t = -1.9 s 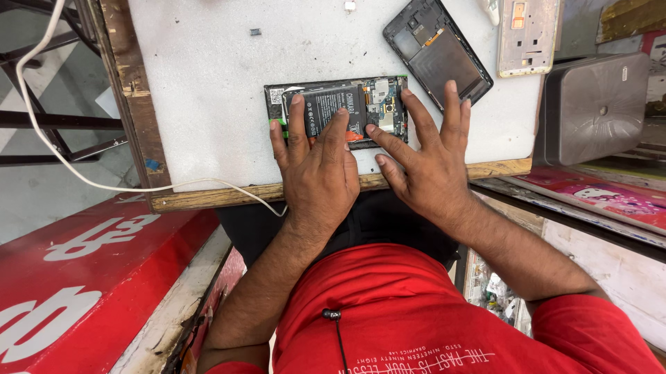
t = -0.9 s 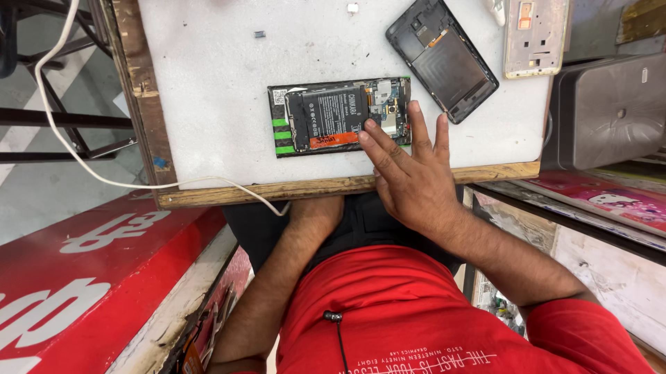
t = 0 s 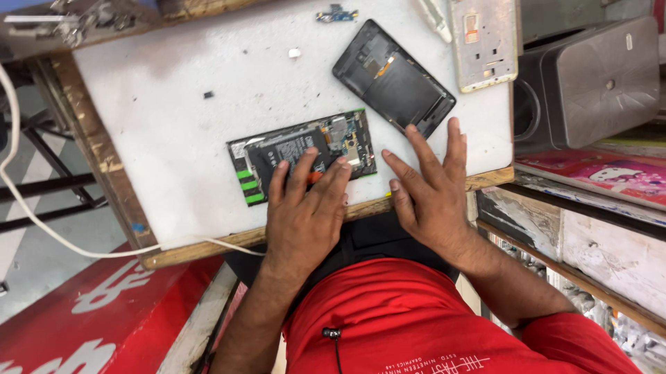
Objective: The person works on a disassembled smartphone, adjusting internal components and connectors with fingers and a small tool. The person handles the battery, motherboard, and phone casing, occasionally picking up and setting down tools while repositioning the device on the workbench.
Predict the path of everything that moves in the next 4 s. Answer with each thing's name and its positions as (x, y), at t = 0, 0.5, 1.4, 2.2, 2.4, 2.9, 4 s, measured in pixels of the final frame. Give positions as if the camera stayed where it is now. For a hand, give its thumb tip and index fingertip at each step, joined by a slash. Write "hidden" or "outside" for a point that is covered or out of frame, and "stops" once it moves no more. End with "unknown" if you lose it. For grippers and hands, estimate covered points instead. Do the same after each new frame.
left hand: (348, 191)/(350, 159) (337, 199)/(329, 191) (308, 234)/(303, 233) (279, 187)/(269, 164) (278, 188)/(265, 163) (280, 187)/(272, 165) (288, 186)/(283, 174)
right hand: (395, 180)/(385, 154) (401, 190)/(414, 199) (384, 250)/(374, 235) (347, 224)/(333, 190) (338, 213)/(324, 168) (335, 220)/(324, 174) (356, 200)/(349, 171)

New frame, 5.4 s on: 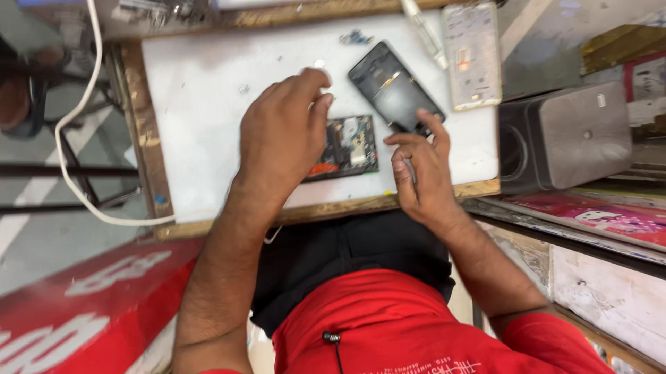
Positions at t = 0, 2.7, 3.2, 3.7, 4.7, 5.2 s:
opened smartphone with exposed battery: (335, 146) (335, 146) (335, 146) (319, 158) stops
metal tweezers: hidden hidden (236, 194) (338, 191) (343, 188) (343, 183)
right hand: (394, 160)/(395, 162) (400, 152)/(398, 156) (375, 170)/(366, 155) (350, 169)/(348, 160) (363, 161)/(351, 156) (369, 162)/(351, 158)

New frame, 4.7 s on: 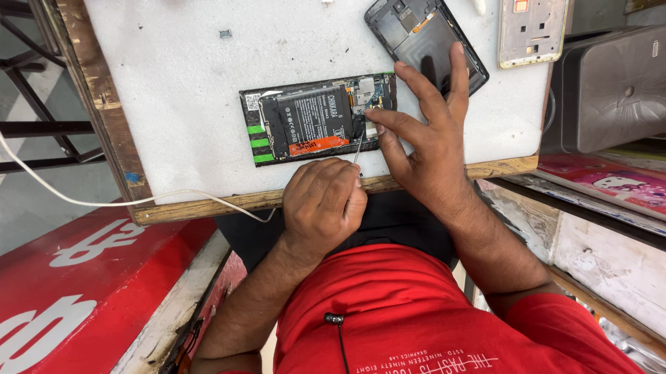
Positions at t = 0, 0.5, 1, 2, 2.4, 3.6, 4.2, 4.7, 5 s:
metal tweezers: (357, 156) (358, 149) (355, 147) (355, 147) (357, 150) (227, 95) (221, 87) stops
white charging cable: (47, 185) (47, 185) (47, 185) (47, 185) (47, 185) (47, 185) (58, 176) (81, 183) (25, 148)
left hand: (355, 174)/(355, 166) (358, 175)/(356, 165) (356, 169)/(354, 159) (361, 168)/(357, 160) (362, 174)/(359, 164) (226, 105)/(224, 99) (321, 200)/(315, 180) (287, 242)/(309, 235) (157, 94)/(160, 34)
right hand: (385, 124)/(371, 118) (391, 125)/(370, 120) (366, 131)/(369, 118) (365, 130)/(368, 119) (383, 121)/(370, 113) (367, 141)/(362, 126) (367, 155)/(363, 115) (383, 146)/(375, 115) (437, 120)/(445, 87)

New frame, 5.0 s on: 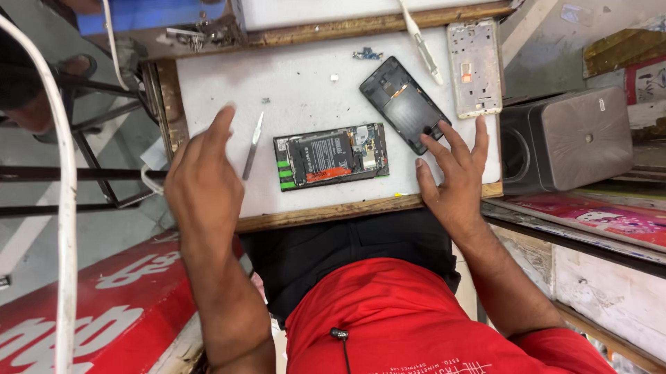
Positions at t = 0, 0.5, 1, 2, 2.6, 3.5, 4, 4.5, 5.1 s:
opened smartphone with exposed battery: (338, 155) (338, 155) (338, 155) (338, 155) (350, 143) (369, 139) (373, 144) (373, 143) (374, 137)
black phone back cover: (405, 105) (410, 97) (344, 132) (326, 146) (295, 171) (297, 124) (314, 110) (337, 91) (314, 84)
white charging cable: (146, 179) (196, 152) stops
flat black and green package: (283, 163) (283, 163) (283, 163) (283, 163) (309, 168) (325, 170) (330, 173) (326, 160) (344, 140)
left hand: (219, 147)/(228, 110) (315, 110)/(317, 90) (354, 147)/(354, 124) (321, 170)/(334, 140) (301, 172)/(288, 149) (274, 118)/(303, 110) (294, 94)/(325, 92) (335, 83)/(341, 72) (328, 110)/(322, 63)
right hand: (420, 163)/(423, 138) (422, 156)/(427, 150) (376, 193)/(388, 194) (374, 154)/(365, 137) (397, 153)/(399, 117) (352, 194)/(342, 160) (392, 168)/(389, 154) (394, 168)/(398, 135) (383, 162)/(399, 107)

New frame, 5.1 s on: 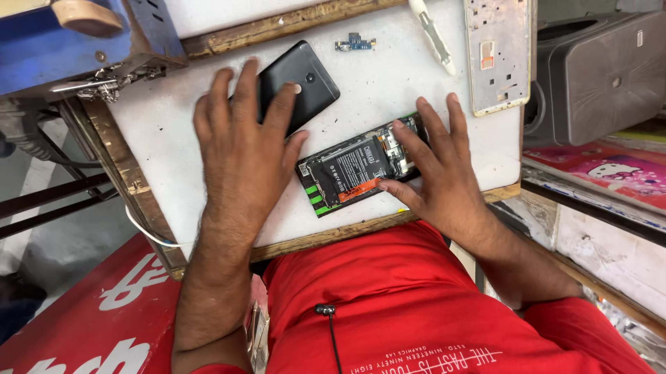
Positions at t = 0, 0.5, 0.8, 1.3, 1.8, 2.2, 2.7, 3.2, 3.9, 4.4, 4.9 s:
opened smartphone with exposed battery: (366, 162) (378, 150) (378, 156) (389, 167) (378, 191) (375, 194) (377, 193) (374, 194) (368, 187) (363, 178) (366, 175)
black phone back cover: (286, 91) (269, 99) (269, 99) (269, 99) (269, 99) (269, 99) (269, 99) (269, 99) (277, 96) (271, 185) (285, 191)
left hand: (307, 139)/(289, 88) (364, 175)/(363, 123) (365, 178)/(368, 129) (382, 200)/(366, 169) (354, 170)/(359, 156) (354, 176)/(355, 165) (351, 198)/(355, 189) (346, 201)/(349, 192) (288, 157)/(267, 104) (241, 247)/(274, 180) (248, 247)/(288, 188)
right hand: (380, 187)/(395, 125) (381, 179)/(423, 121) (379, 182)/(429, 124) (417, 189)/(462, 114) (388, 189)/(377, 140) (384, 193)/(377, 150) (385, 197)/(378, 151) (381, 199)/(373, 151) (382, 187)/(371, 143) (390, 165)/(369, 141) (388, 164)/(369, 142)

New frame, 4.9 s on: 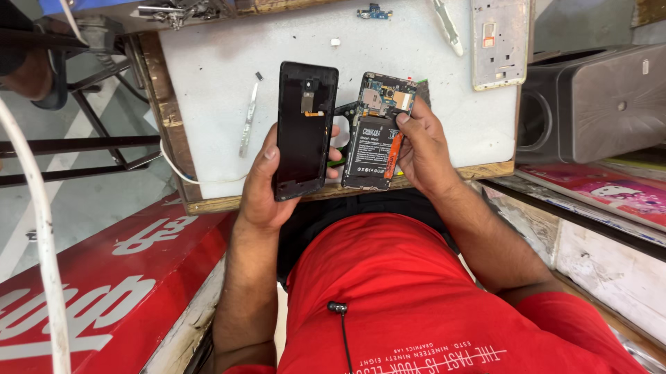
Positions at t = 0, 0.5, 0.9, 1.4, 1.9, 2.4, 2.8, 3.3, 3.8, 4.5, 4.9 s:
opened smartphone with exposed battery: (379, 131) (377, 132) (375, 128) (377, 129) (387, 135) (400, 143) (398, 136) (396, 135) (395, 135) (371, 119) (367, 102)
black phone back cover: (305, 130) (321, 133) (328, 133) (341, 127) (331, 130) (331, 132) (338, 130) (328, 109) (249, 57) (252, 74) (252, 74)
left hand: (271, 147)/(310, 116) (293, 150)/(321, 119) (311, 153)/(325, 119) (327, 157)/(335, 119) (302, 151)/(335, 120) (287, 153)/(334, 123) (306, 160)/(338, 126) (315, 148)/(321, 111) (286, 109)/(263, 70) (356, 129)/(360, 100) (355, 116)/(346, 95)
right hand: (401, 117)/(385, 98) (382, 132)/(381, 98) (382, 127)/(380, 93) (384, 132)/(383, 97) (393, 137)/(393, 99) (407, 145)/(410, 101) (406, 142)/(411, 101) (420, 123)/(409, 103) (418, 128)/(407, 106) (471, 118)/(469, 105) (439, 136)/(442, 114)

